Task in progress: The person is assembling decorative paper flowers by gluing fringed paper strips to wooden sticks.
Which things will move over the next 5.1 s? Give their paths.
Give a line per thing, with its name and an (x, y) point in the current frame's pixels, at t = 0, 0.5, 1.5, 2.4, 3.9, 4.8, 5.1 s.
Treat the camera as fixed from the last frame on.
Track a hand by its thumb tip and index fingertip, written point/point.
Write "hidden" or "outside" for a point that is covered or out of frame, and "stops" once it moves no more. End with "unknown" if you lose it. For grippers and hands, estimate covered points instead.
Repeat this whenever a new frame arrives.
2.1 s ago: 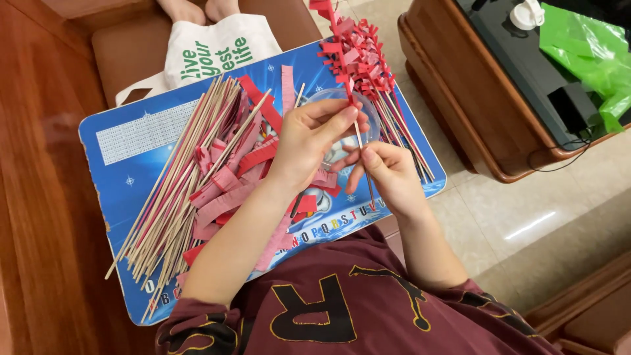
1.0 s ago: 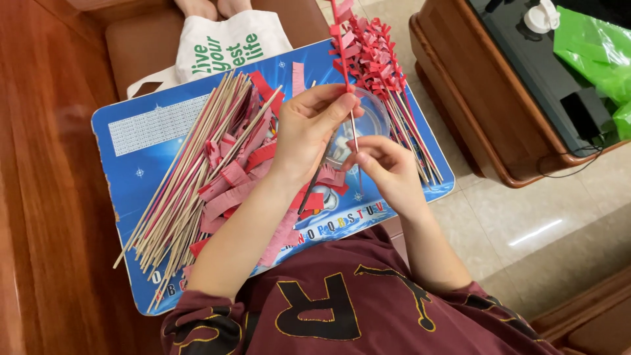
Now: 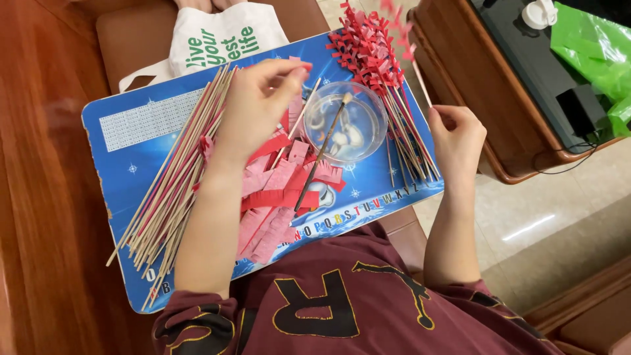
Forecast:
stick wrapped in red fringed paper: (414, 64) (386, 87) hidden hidden hidden hidden hidden
thin wooden stick: hidden hidden hidden (455, 135) (440, 131) (457, 142) (459, 148)
left hand: (301, 76)/(307, 65) (247, 96)/(239, 92) (294, 103)/(297, 96) (212, 86)/(199, 73) (293, 149)/(283, 139) (284, 127)/(282, 121) (271, 107)/(269, 100)
right hand: (432, 109)/(434, 106) (404, 124)/(411, 121) (400, 119)/(400, 115) (445, 124)/(436, 124) (415, 123)/(404, 120) (405, 132)/(395, 124) (412, 144)/(402, 134)

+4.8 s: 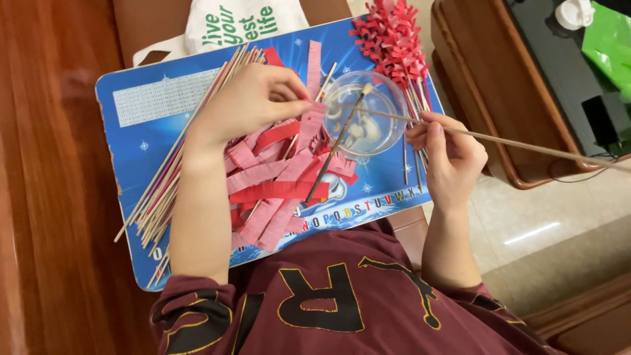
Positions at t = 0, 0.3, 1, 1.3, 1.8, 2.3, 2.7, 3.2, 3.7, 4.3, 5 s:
thin wooden stick: (488, 138) (490, 144) (392, 87) (345, 105) (336, 103) (334, 109) (334, 110) (335, 113) (333, 116) stops
red and pink fringed paper strip: (312, 123) (310, 114) (292, 74) (296, 55) (294, 47) (296, 44) (295, 46) (293, 46) (294, 53) (313, 78) (306, 68)
left hand: (308, 109)/(306, 102) (298, 86)/(296, 78) (278, 31)/(276, 28) (247, 15)/(257, 12) (258, 21)/(271, 6) (264, 23)/(272, 7) (257, 24)/(265, 5) (258, 26)/(269, 12) (256, 28)/(270, 14) (256, 28)/(271, 19) (255, 25)/(273, 12)
right hand: (433, 123)/(423, 114) (439, 137)/(430, 126) (405, 144)/(407, 117) (373, 159)/(365, 133) (367, 161)/(360, 136) (368, 161)/(361, 137) (371, 161)/(361, 138) (370, 160)/(362, 139) (366, 163)/(362, 142) (363, 162)/(358, 144) (362, 160)/(353, 142)

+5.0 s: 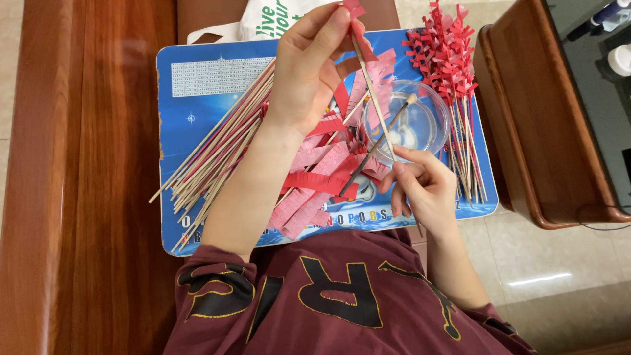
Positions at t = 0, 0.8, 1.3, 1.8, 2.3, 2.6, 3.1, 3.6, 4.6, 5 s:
red and pink fringed paper strip: (373, 67) (371, 90) (385, 82) (354, 98) (346, 102) (346, 90) (376, 95) (354, 101) (347, 105) (366, 98)
left hand: (336, 19)/(353, 10) (332, 27)/(356, 45) (337, 26)/(361, 26) (331, 24)/(353, 33) (332, 19)/(352, 46) (335, 22)/(356, 36) (340, 30)/(362, 35) (340, 27)/(357, 29) (325, 43)/(352, 59) (346, 43)/(379, 42)
right hand: (400, 167)/(394, 148) (398, 169)/(392, 151) (405, 159)/(409, 141) (404, 161)/(402, 143) (399, 173)/(388, 157) (400, 170)/(391, 152) (408, 154)/(412, 139) (406, 159)/(406, 141) (400, 178)/(383, 166) (406, 169)/(387, 160)

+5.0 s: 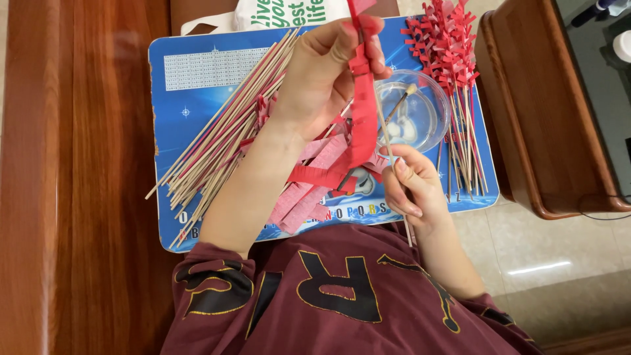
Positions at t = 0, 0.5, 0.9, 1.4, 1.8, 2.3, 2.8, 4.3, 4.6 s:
thin wooden stick: (380, 108) (388, 108) (389, 98) (395, 99) (396, 101) (395, 101) (396, 101) (411, 107) (412, 105)
red and pink fringed paper strip: (364, 89) (379, 89) (387, 79) (403, 79) (405, 61) (407, 68) (407, 72) (424, 80) (424, 71)
left hand: (343, 31)/(377, 29) (373, 46)/(392, 29) (377, 43)/(391, 14) (382, 50)/(397, 35) (385, 55)/(405, 45) (387, 59)/(400, 41) (383, 53)/(400, 42) (403, 77)/(424, 78) (411, 78)/(427, 72)
right hand: (405, 162)/(385, 153) (403, 165)/(381, 160) (387, 162)/(374, 150) (392, 161)/(377, 151) (395, 165)/(376, 162) (401, 170)/(375, 168) (402, 163)/(375, 162) (414, 162)/(398, 165) (416, 161)/(392, 164)

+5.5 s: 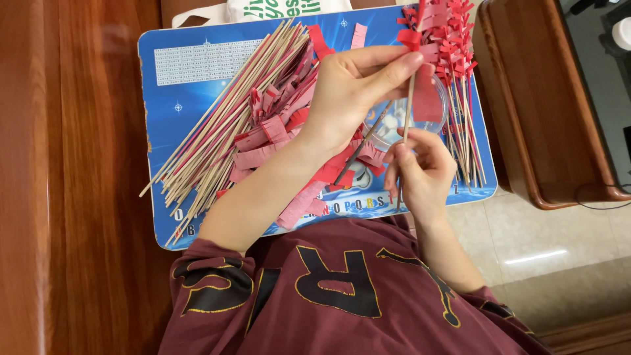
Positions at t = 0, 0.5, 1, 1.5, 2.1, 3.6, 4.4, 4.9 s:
red and pink fringed paper strip: (422, 54) (424, 56) (413, 48) (429, 53) (427, 54) (408, 54) (403, 46) (418, 46)
left hand: (407, 63)/(418, 52) (407, 63)/(423, 54) (411, 64)/(415, 53) (412, 66)/(418, 54) (412, 73)/(422, 58) (402, 77)/(403, 74) (396, 63)/(400, 59) (402, 61)/(411, 53)
right hand: (402, 147)/(399, 131) (410, 144)/(398, 127) (411, 138)/(401, 121) (412, 137)/(407, 118) (415, 139)/(403, 123) (499, 104)/(453, 85) (410, 130)/(417, 113) (414, 127)/(415, 118)

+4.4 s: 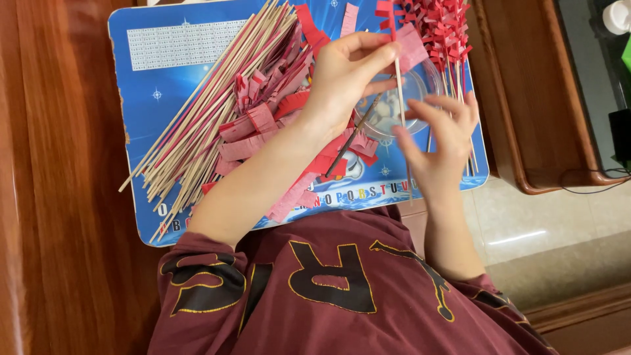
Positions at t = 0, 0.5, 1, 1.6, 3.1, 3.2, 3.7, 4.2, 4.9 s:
thin wooden stick: (398, 74) (411, 71) (423, 79) (428, 85) (427, 78) (412, 69) (422, 72) (433, 76) (433, 83)
red and pink fringed paper strip: (400, 32) (416, 31) (430, 34) (436, 38) (437, 29) (418, 13) (429, 16) (459, 28) (460, 30)
left hand: (393, 50)/(397, 46) (400, 48)/(408, 39) (413, 60)/(430, 56) (422, 84)/(435, 83) (421, 92)/(435, 95) (415, 80)/(428, 81) (417, 83)/(433, 81) (423, 89)/(435, 88) (429, 100)/(433, 89)
right hand: (406, 121)/(413, 103) (410, 118)/(412, 109) (423, 123)/(420, 109) (430, 130)/(411, 121) (415, 154)/(388, 152) (403, 145)/(389, 133) (419, 139)/(397, 140) (503, 113)/(471, 70) (513, 111)/(471, 80)

